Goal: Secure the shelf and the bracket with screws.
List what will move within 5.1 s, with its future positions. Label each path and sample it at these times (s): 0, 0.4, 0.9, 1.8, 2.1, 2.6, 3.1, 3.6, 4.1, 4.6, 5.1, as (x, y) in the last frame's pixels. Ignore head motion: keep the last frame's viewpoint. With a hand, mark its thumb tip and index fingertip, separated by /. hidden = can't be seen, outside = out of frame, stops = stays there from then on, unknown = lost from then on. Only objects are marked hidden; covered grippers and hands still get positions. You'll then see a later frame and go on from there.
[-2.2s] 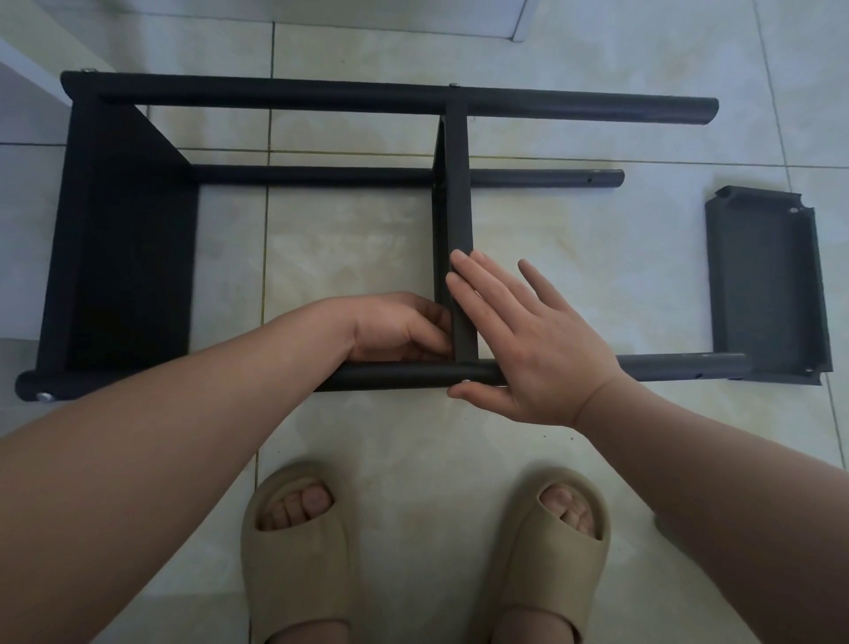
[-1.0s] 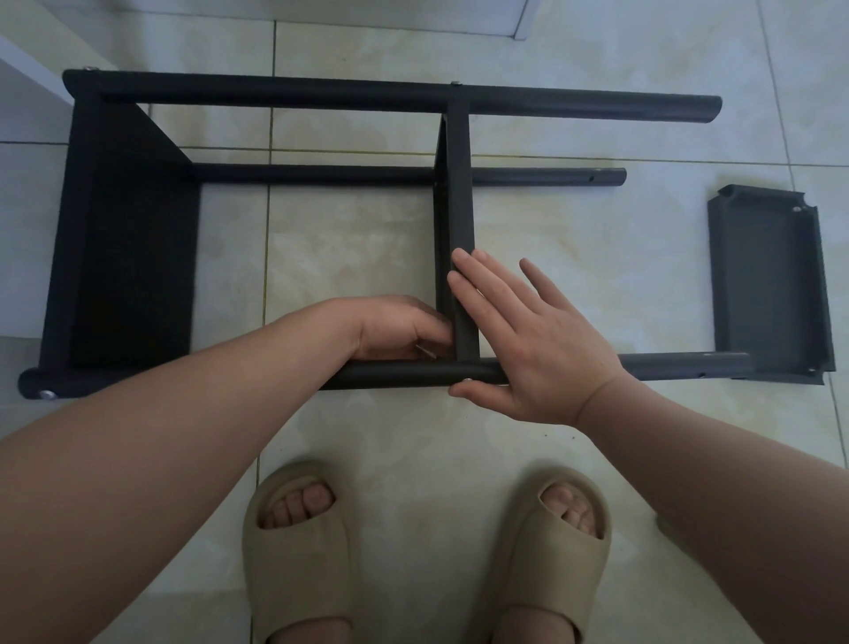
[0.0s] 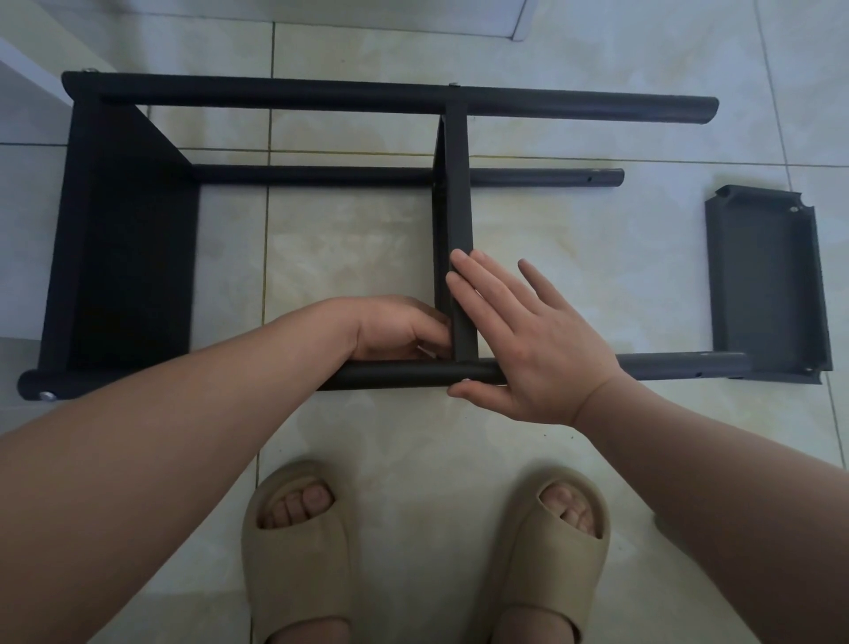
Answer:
black metal shelf rack: (451, 232) (451, 232) (451, 232) (452, 231) (452, 232) (452, 232) (452, 232) (452, 232) (453, 232) (447, 240) (482, 281)
left hand: (453, 353)/(466, 362) (452, 352)/(471, 349) (450, 351)/(472, 346) (452, 354)/(462, 358) (453, 356)/(468, 350) (447, 354)/(460, 355) (447, 354)/(462, 350) (447, 356)/(464, 361) (456, 336)/(466, 334) (431, 362)/(401, 387) (414, 237)/(427, 230)
right hand: (447, 377)/(460, 271) (448, 376)/(461, 272) (448, 375)/(461, 270) (448, 376)/(461, 272) (448, 377)/(461, 271) (448, 377)/(461, 271) (447, 374)/(460, 270) (448, 375)/(461, 271) (448, 377)/(459, 273) (467, 390)/(458, 281) (636, 338)/(642, 167)

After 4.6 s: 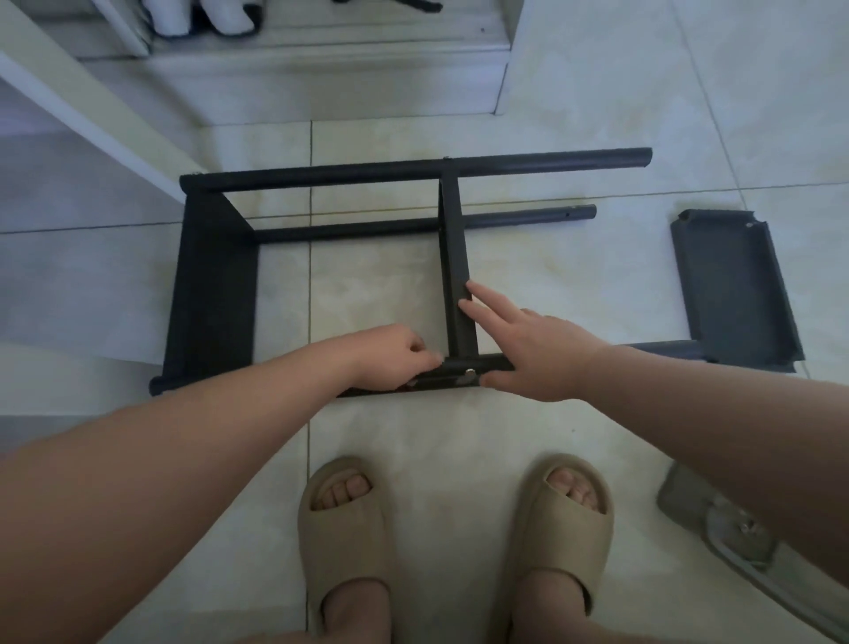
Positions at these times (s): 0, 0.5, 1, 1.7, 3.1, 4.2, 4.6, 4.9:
black metal shelf rack: (452, 268) (478, 293) (482, 323) (482, 297) stops
silver screw: hidden hidden hidden hidden hidden hidden (790, 500) outside
left hand: (444, 358)/(422, 380) (422, 259)/(430, 253) (417, 260)/(425, 263) (478, 238)/(455, 159) (708, 518)/(707, 519) (702, 520)/(699, 522) (694, 510)/(722, 510) (750, 471)/(749, 475)
right hand: (473, 377)/(461, 295) (572, 312)/(557, 205) (559, 311)/(567, 215) (601, 299)/(608, 210) (783, 536)/(750, 507) (784, 525)/(769, 510) (795, 505)/(791, 502) outside

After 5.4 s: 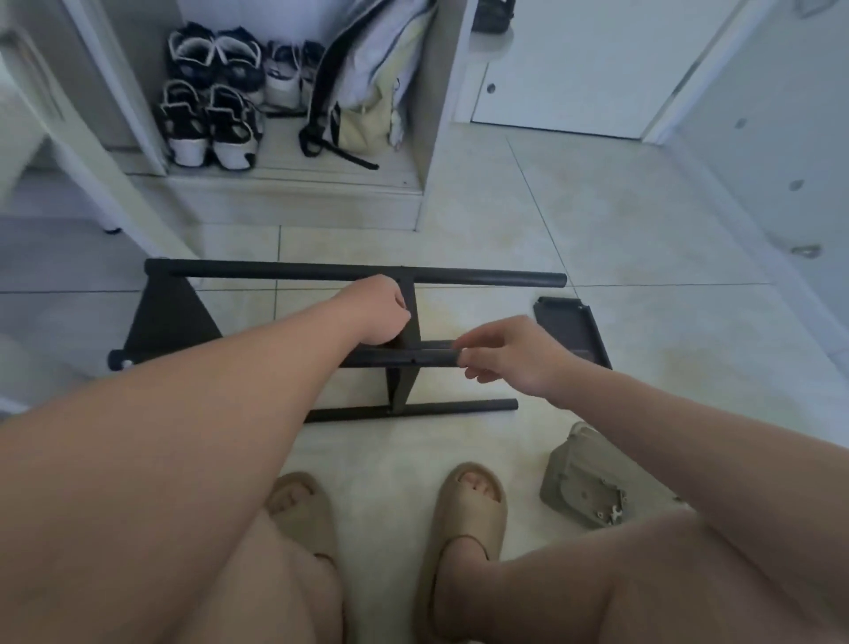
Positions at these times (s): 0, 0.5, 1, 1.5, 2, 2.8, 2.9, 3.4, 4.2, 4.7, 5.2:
black metal shelf rack: (405, 339) (404, 338) (405, 336) (406, 335) (406, 336) (406, 334) (405, 330) (406, 315) (399, 323) stops
silver screw: (452, 348) (413, 353) (414, 359) (412, 360) (410, 361) hidden hidden hidden (417, 338) stops
left hand: (405, 310)/(403, 325) (397, 329)/(385, 347) (413, 338)/(399, 366) (411, 340)/(399, 365) (412, 340)/(400, 364) (411, 336)/(400, 362) (412, 330)/(401, 352) (414, 309)/(405, 328) (567, 397)/(575, 390) (552, 501)/(562, 487) (548, 500)/(552, 494)
right hand: (466, 355)/(457, 353) (437, 358)/(431, 358) (435, 366)/(431, 364) (429, 368)/(425, 369) (425, 363)/(417, 366) (412, 357)/(420, 343) (412, 348)/(424, 332) (419, 327)/(436, 332) (605, 458)/(596, 418) (606, 503)/(598, 493) (604, 517)/(597, 502)

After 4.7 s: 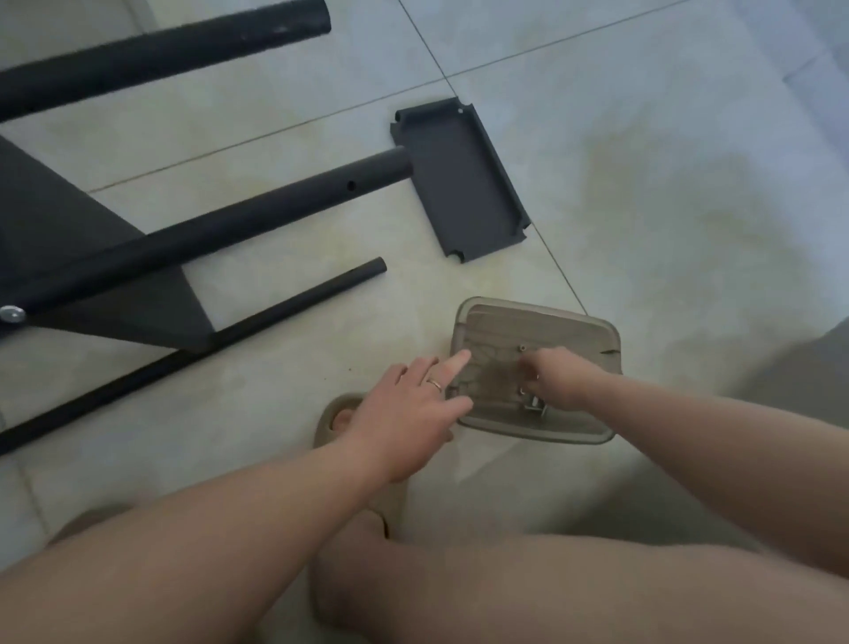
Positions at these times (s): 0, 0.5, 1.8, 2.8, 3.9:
black metal shelf rack: (73, 259) (73, 259) (73, 259) (116, 275) (140, 300)
left hand: (446, 428)/(458, 402) (445, 421)/(447, 414) outside (80, 266)/(77, 342) (93, 381)/(109, 374)
right hand: (526, 383)/(518, 370) (530, 391)/(521, 375) outside (40, 386)/(132, 342) (54, 415)/(5, 273)

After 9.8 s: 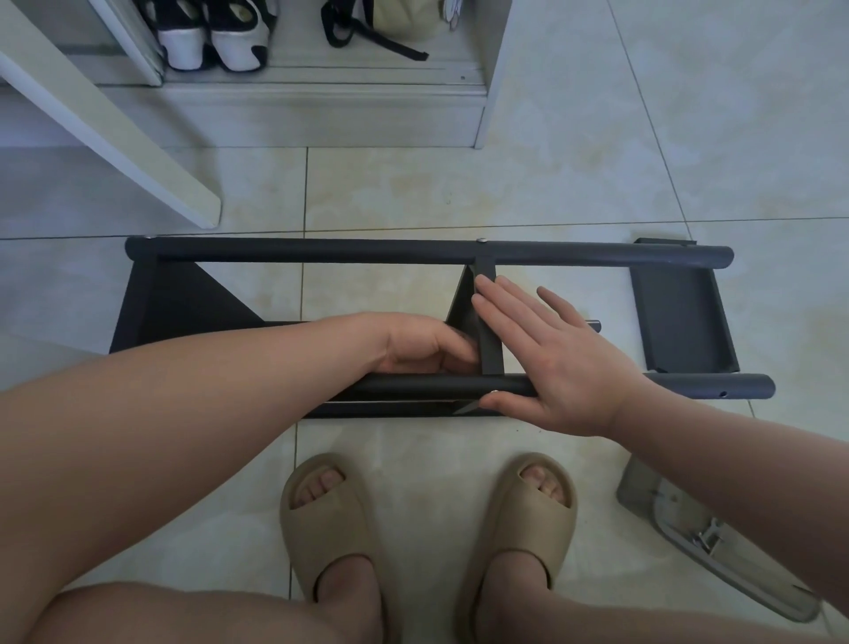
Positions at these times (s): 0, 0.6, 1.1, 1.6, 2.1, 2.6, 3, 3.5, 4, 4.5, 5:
left hand: (477, 372)/(499, 383) (482, 374)/(491, 388) (471, 374)/(492, 381) (470, 378)/(491, 383) (474, 374)/(494, 380) (470, 380)/(488, 383) (476, 376)/(493, 383) (473, 379)/(492, 385) (479, 375)/(500, 385) (470, 378)/(482, 385) (467, 381)/(479, 391)

